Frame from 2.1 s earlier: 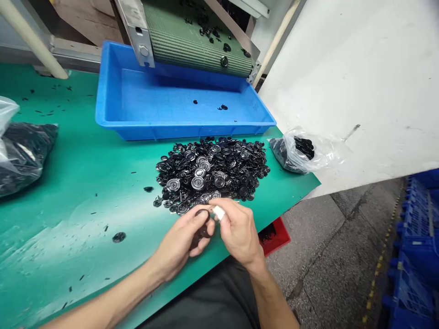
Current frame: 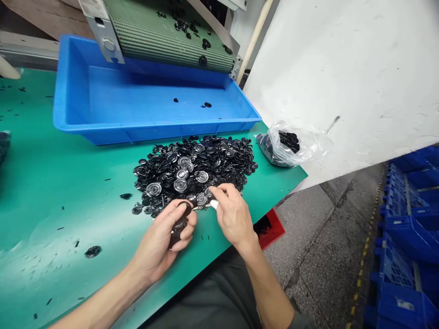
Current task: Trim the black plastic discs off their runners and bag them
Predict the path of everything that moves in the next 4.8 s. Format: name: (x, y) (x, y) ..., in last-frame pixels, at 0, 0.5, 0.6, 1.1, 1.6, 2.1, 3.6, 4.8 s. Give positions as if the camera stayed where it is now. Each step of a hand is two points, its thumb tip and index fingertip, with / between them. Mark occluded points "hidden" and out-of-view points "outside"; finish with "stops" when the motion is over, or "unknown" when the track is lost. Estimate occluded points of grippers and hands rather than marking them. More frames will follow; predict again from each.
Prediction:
handful of black plastic discs: (178, 228) (184, 234) (184, 236) (186, 233) (188, 234) hidden hidden (188, 232)
black plastic disc: (210, 193) (213, 191) (212, 190) (215, 192) (207, 207) (206, 225) hidden hidden
left hand: (192, 206)/(191, 211) (200, 206)/(198, 211) (202, 207)/(201, 209) (201, 204)/(203, 213) (197, 203)/(203, 213) (204, 214)/(198, 234) (207, 214)/(201, 235) (196, 207)/(201, 221)
right hand: (222, 201)/(207, 189) (218, 196)/(214, 188) (218, 196)/(213, 186) (228, 199)/(213, 185) (213, 213)/(208, 207) (210, 225)/(196, 220) (214, 222)/(198, 211) (240, 191)/(232, 174)

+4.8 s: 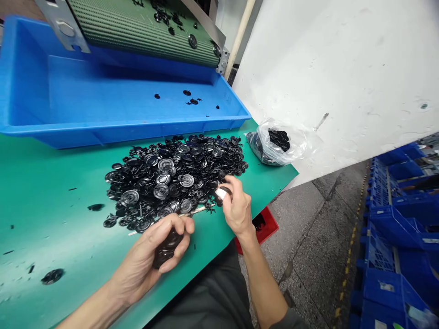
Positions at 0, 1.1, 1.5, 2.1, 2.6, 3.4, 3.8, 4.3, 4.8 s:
handful of black plastic discs: (167, 248) (179, 252) (183, 254) (156, 247) (161, 250) (167, 254) (163, 252) (160, 255) (168, 246)
black plastic disc: (225, 192) (200, 238) (193, 235) hidden hidden hidden hidden hidden hidden
black plastic disc: hidden hidden hidden hidden (185, 227) (180, 232) (172, 232) hidden hidden
black plastic disc: hidden hidden hidden hidden hidden hidden hidden (191, 211) (177, 232)
left hand: (176, 218)/(183, 233) (198, 234)/(186, 259) (192, 229)/(186, 253) (171, 211)/(173, 225) (185, 221)/(179, 247) (182, 223)/(180, 251) (177, 221)/(186, 226) (179, 219)/(183, 222) (187, 235)/(192, 227)
right hand: (229, 195)/(220, 177) (204, 238)/(190, 238) (204, 234)/(190, 230) (209, 199)/(195, 194) (195, 228)/(181, 229) (195, 220)/(181, 222) (196, 212)/(185, 204) (193, 212)/(188, 203) (190, 224)/(176, 221)

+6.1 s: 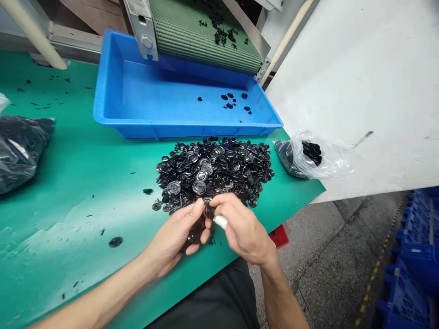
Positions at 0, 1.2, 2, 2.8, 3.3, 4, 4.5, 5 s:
handful of black plastic discs: (195, 234) (161, 238) (181, 242) (190, 245) (183, 239) (186, 241) (197, 246) (221, 233)
black plastic disc: hidden hidden (204, 217) (202, 220) (197, 215) (198, 220) (209, 228) (231, 214)
black plastic disc: hidden hidden hidden hidden hidden hidden (222, 217) (238, 208)
left hand: (209, 201)/(210, 221) (179, 210)/(185, 212) (204, 213)/(199, 227) (205, 217)/(200, 235) (197, 208)/(197, 226) (201, 211)/(204, 213) (212, 219)/(212, 216) (243, 205)/(235, 204)
right hand: (227, 217)/(213, 221) (214, 214)/(204, 202) (213, 215)/(199, 208) (211, 223)/(197, 211) (222, 202)/(209, 192) (219, 212)/(216, 215) (223, 230)/(216, 213) (237, 217)/(235, 202)

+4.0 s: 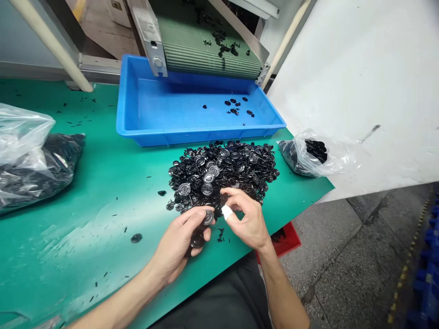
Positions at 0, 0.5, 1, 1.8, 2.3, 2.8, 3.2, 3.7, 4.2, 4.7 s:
handful of black plastic discs: (198, 236) (208, 240) (229, 227) (335, 145) hidden hidden hidden hidden hidden hidden
black plastic disc: (208, 218) (218, 224) (238, 210) hidden hidden hidden hidden hidden hidden hidden
black plastic disc: hidden (230, 214) (245, 206) (254, 208) (259, 208) (243, 223) (227, 236) (204, 255) hidden hidden
left hand: (210, 209)/(213, 211) (220, 216)/(221, 214) (248, 201)/(241, 202) (349, 135)/(346, 140) unknown
right hand: (227, 209)/(224, 212) (231, 226)/(224, 210) (244, 214)/(242, 200) (245, 211)/(248, 195) (254, 212)/(253, 199) (238, 230)/(235, 216) (227, 244)/(210, 237) (210, 243)/(200, 251) (228, 215)/(218, 202) (235, 211)/(226, 201)

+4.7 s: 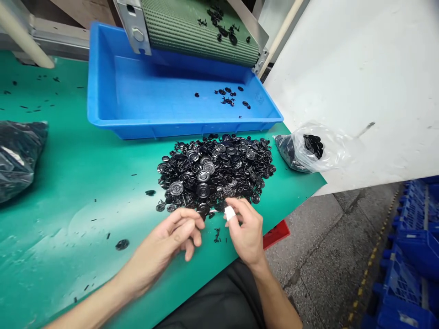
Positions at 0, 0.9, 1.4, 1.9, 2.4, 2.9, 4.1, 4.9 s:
black plastic disc: hidden hidden hidden (210, 217) (201, 232) (198, 233) hidden hidden
black plastic disc: hidden hidden hidden hidden hidden hidden (204, 229) (203, 243)
left hand: (196, 220)/(202, 222) (200, 231)/(195, 253) (167, 198)/(171, 206) (197, 216)/(198, 227) (198, 224)/(193, 244) (192, 224)/(190, 244) (199, 221)/(196, 240) (202, 241)/(199, 258)
right hand: (232, 211)/(222, 201) (217, 232)/(202, 229) (211, 219)/(198, 218) (222, 228)/(207, 234) (211, 239)/(194, 227) (216, 229)/(198, 219) (219, 230)/(202, 237) (209, 246)/(197, 240)

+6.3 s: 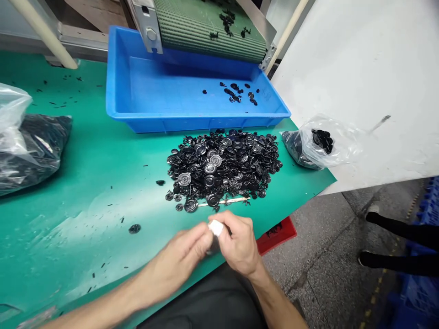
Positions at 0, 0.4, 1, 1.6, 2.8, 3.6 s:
small stack of black plastic discs: (196, 250) (208, 271) (185, 232) hidden (185, 220) (196, 233)
black plastic disc: hidden hidden (220, 192) (209, 230) hidden hidden
black plastic disc: hidden hidden hidden hidden (211, 188) (207, 221)
left hand: (215, 238)/(203, 258) (214, 256)/(222, 263) (203, 216)/(204, 214) (210, 224)/(197, 244) (196, 201)/(202, 205) (207, 210)/(201, 234)
right hand: (217, 227)/(204, 226) (209, 208)/(195, 205) (217, 195)/(215, 192) (216, 233)/(201, 226) (223, 193)/(210, 195) (217, 223)/(201, 213)

